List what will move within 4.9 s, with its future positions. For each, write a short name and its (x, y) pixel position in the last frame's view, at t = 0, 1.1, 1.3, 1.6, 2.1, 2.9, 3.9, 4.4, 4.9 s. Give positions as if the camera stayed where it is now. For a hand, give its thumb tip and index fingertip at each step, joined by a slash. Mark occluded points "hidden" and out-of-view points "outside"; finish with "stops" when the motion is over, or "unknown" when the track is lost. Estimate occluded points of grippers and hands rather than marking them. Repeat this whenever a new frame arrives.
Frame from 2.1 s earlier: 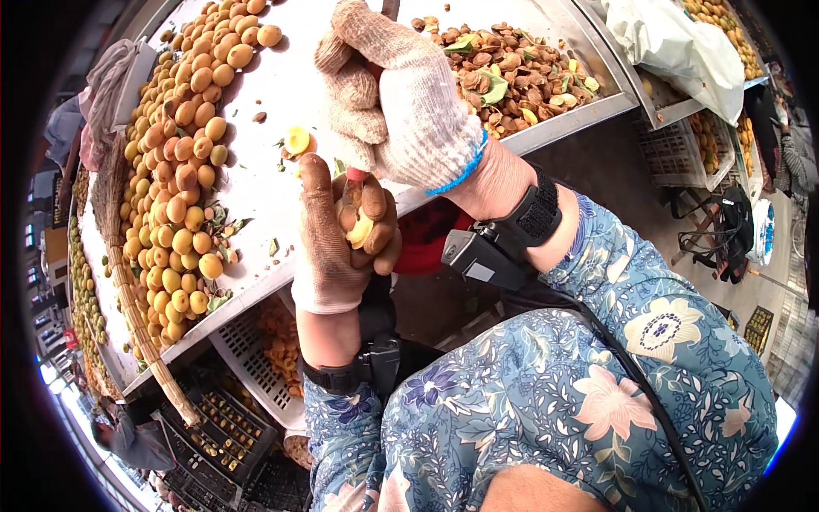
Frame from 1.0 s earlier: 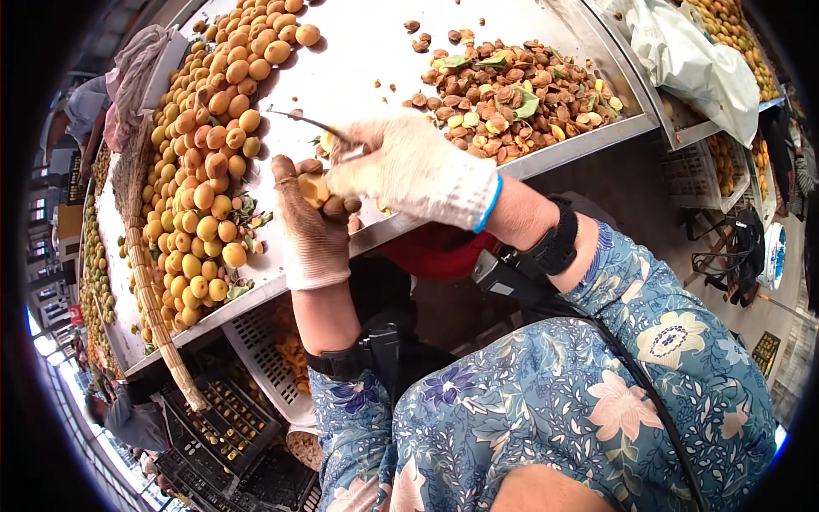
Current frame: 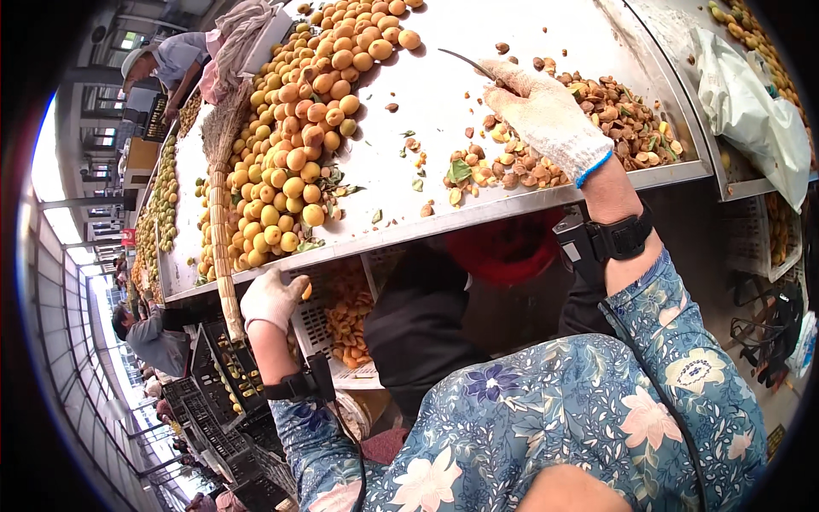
curved knife with red handle: (502, 84) (429, 142) (426, 147) (419, 150) (418, 167) (415, 167) (401, 170) (404, 167) (414, 171)
yellow apricot: (312, 215) (400, 163) (399, 159) (406, 167) (399, 180) (374, 160) (365, 162) (369, 161) (391, 162)
left hand: (303, 280)/(281, 277) (367, 144)/(401, 134) (378, 139)/(403, 134) (373, 150)/(410, 150) (374, 163)/(399, 164) (344, 159)/(370, 133) (352, 161)/(372, 143) (338, 163)/(378, 142) (370, 158)/(382, 141)
right hand: (491, 93)/(486, 66) (439, 161)/(432, 115) (442, 168)/(429, 124) (434, 175)/(422, 136) (427, 191)/(433, 173) (418, 182)/(430, 181) (396, 186)/(412, 184) (398, 181)/(414, 182) (406, 184)/(426, 180)

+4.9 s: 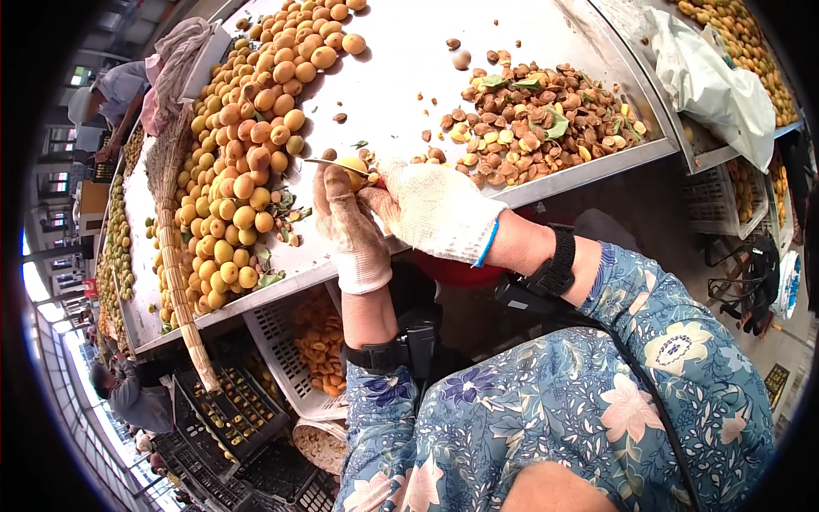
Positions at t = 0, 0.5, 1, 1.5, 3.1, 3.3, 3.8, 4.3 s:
curved knife with red handle: (376, 180) (380, 184) (413, 181) (412, 182) (414, 179) (418, 173) (434, 157) (420, 142)
yellow apricot: (349, 174) (347, 173) (392, 175) (390, 183) (371, 182) (372, 182) (349, 184) (359, 196)
left hand: (328, 172)/(337, 152) (320, 176)/(347, 166) (413, 172)/(401, 170) (405, 178)/(392, 173) (339, 177)/(368, 153) (345, 176)/(371, 151) (329, 169)/(353, 153) (328, 179)/(368, 160)
right hand: (370, 195)/(389, 188) (386, 201)/(401, 186) (407, 192)/(399, 170) (418, 218)/(408, 212) (386, 202)/(397, 211) (384, 193)/(395, 199) (407, 131)/(397, 150) (390, 138)/(375, 131)

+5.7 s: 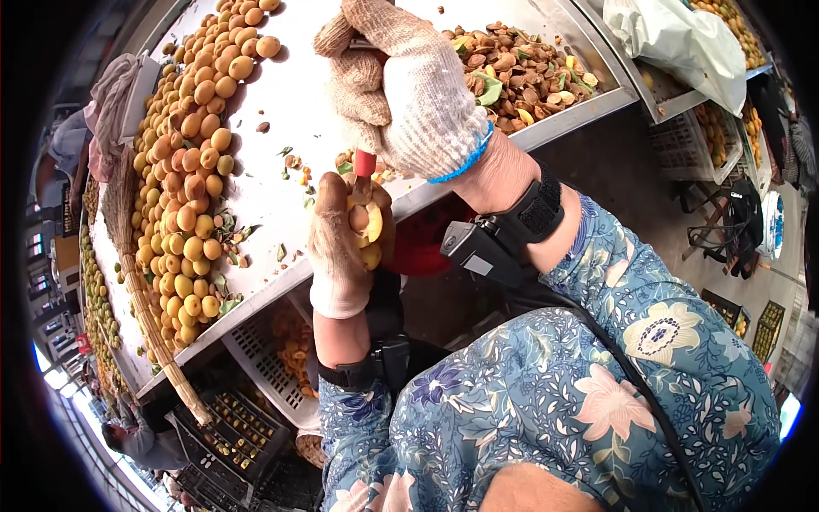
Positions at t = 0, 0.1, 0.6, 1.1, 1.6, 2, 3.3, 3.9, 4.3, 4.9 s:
curved knife with red handle: (371, 90) (365, 93) (360, 105) (369, 101) (318, 167) (315, 181) (316, 105) (290, 140) (310, 150) (299, 170)
yellow apricot: (367, 230) (366, 234) (362, 230) (346, 220) (299, 209) (285, 209) hidden hidden hidden hidden
orange-yellow apricot: (212, 248) (212, 248) (212, 248) (212, 248) (212, 248) (212, 248) (216, 247) (252, 189) (293, 174) (288, 190)
left hand: (321, 175)/(371, 195) (327, 176)/(376, 202) (316, 176)/(371, 198) (298, 170)/(352, 182) (277, 196)/(287, 185) (249, 204)/(278, 198) (223, 239)/(209, 253) (222, 186)/(249, 174) (253, 165)/(296, 158) (244, 191)/(285, 176)
right hand: outside/(337, 41) outside/(331, 52) (357, 14)/(339, 49) (382, 11)/(363, 38) (274, 194)/(312, 198) (287, 206)/(312, 215) (309, 127)/(301, 107) (293, 158)/(277, 138) (320, 167)/(299, 119) (305, 193)/(285, 152)

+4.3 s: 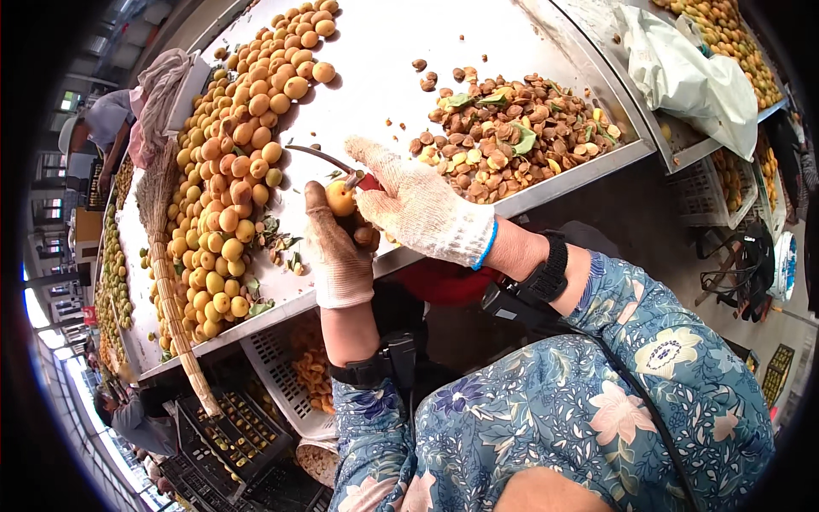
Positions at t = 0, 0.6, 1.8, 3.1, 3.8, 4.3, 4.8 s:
curved knife with red handle: (362, 178) (349, 194) (350, 220) (346, 205) (350, 215) (384, 206) (376, 206)
orange-yellow apricot: (340, 197) (329, 213) (304, 217) (316, 203) (330, 210) (354, 210) (353, 213)
left hand: (307, 183)/(346, 183) (297, 205)/(333, 197) (265, 221)/(312, 194) (305, 203)/(316, 183) (311, 198)/(321, 184) (373, 202)/(365, 187) (364, 206)/(355, 187)
right hand: (371, 195)/(354, 149) (353, 216)/(338, 177) (352, 235)/(348, 186) (345, 224)/(342, 186) (354, 232)/(347, 194) (383, 236)/(380, 224) (394, 257)/(385, 235)

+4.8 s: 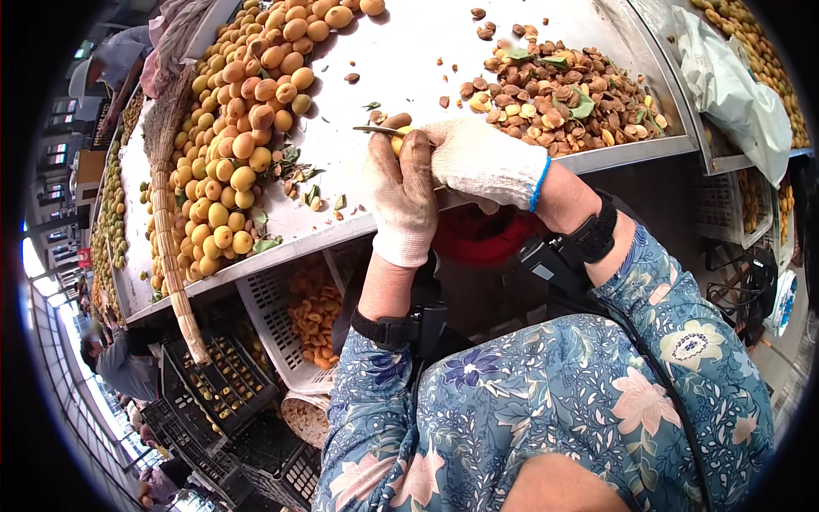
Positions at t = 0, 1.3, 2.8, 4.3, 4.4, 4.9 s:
curved knife with red handle: (422, 141) (430, 123) (517, 56) (525, 43) (522, 23) (499, 22)
orange-yellow apricot: (402, 141) (387, 149) (451, 164) hidden hidden hidden
left hand: (414, 136)/(402, 118) (402, 138)/(385, 111) (421, 120)/(441, 131) (250, 173)/(261, 177) (256, 222)/(249, 233) (369, 162)/(347, 159)
right hand: (436, 198)/(426, 175) (395, 142)/(387, 99) (473, 5)/(466, 14) (501, 6)/(498, 10) (488, 8)/(485, 12) (467, 23)/(472, 27)

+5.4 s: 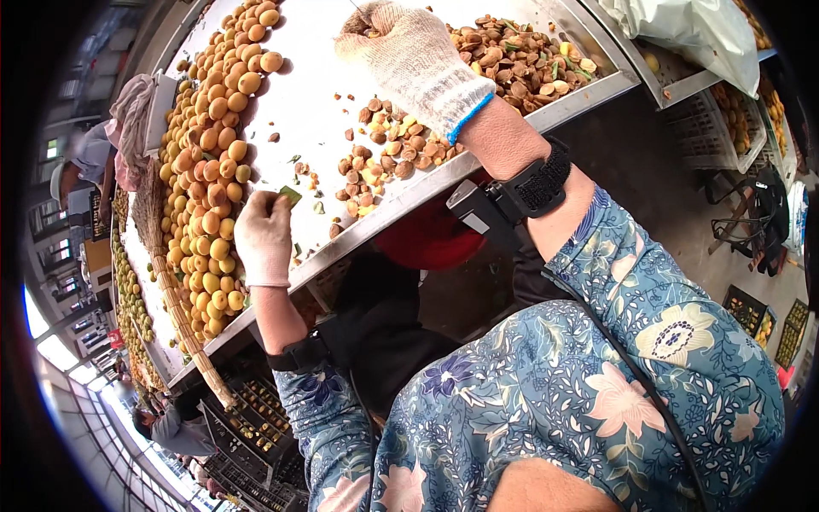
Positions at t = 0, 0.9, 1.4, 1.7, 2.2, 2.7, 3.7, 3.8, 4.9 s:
curved knife with red handle: (372, 29) (348, 57) (348, 59) (353, 52) (347, 64) (347, 59) (338, 65) stops
left hand: (283, 198)/(279, 204) (270, 268)/(269, 267) (291, 248)/(272, 240) (247, 244)/(243, 239) (260, 281)/(261, 282) (253, 228)/(246, 229) (247, 253)/(244, 243) (244, 258)/(242, 250) (243, 243)/(238, 236)
right hand: (337, 39)/(350, 36) (327, 74)/(336, 68) (326, 78)/(336, 69) (331, 76)/(340, 68) (330, 82)/(338, 75) (332, 80)/(341, 71) (331, 81)/(339, 72) (329, 83)/(336, 74) (331, 88)/(340, 80)

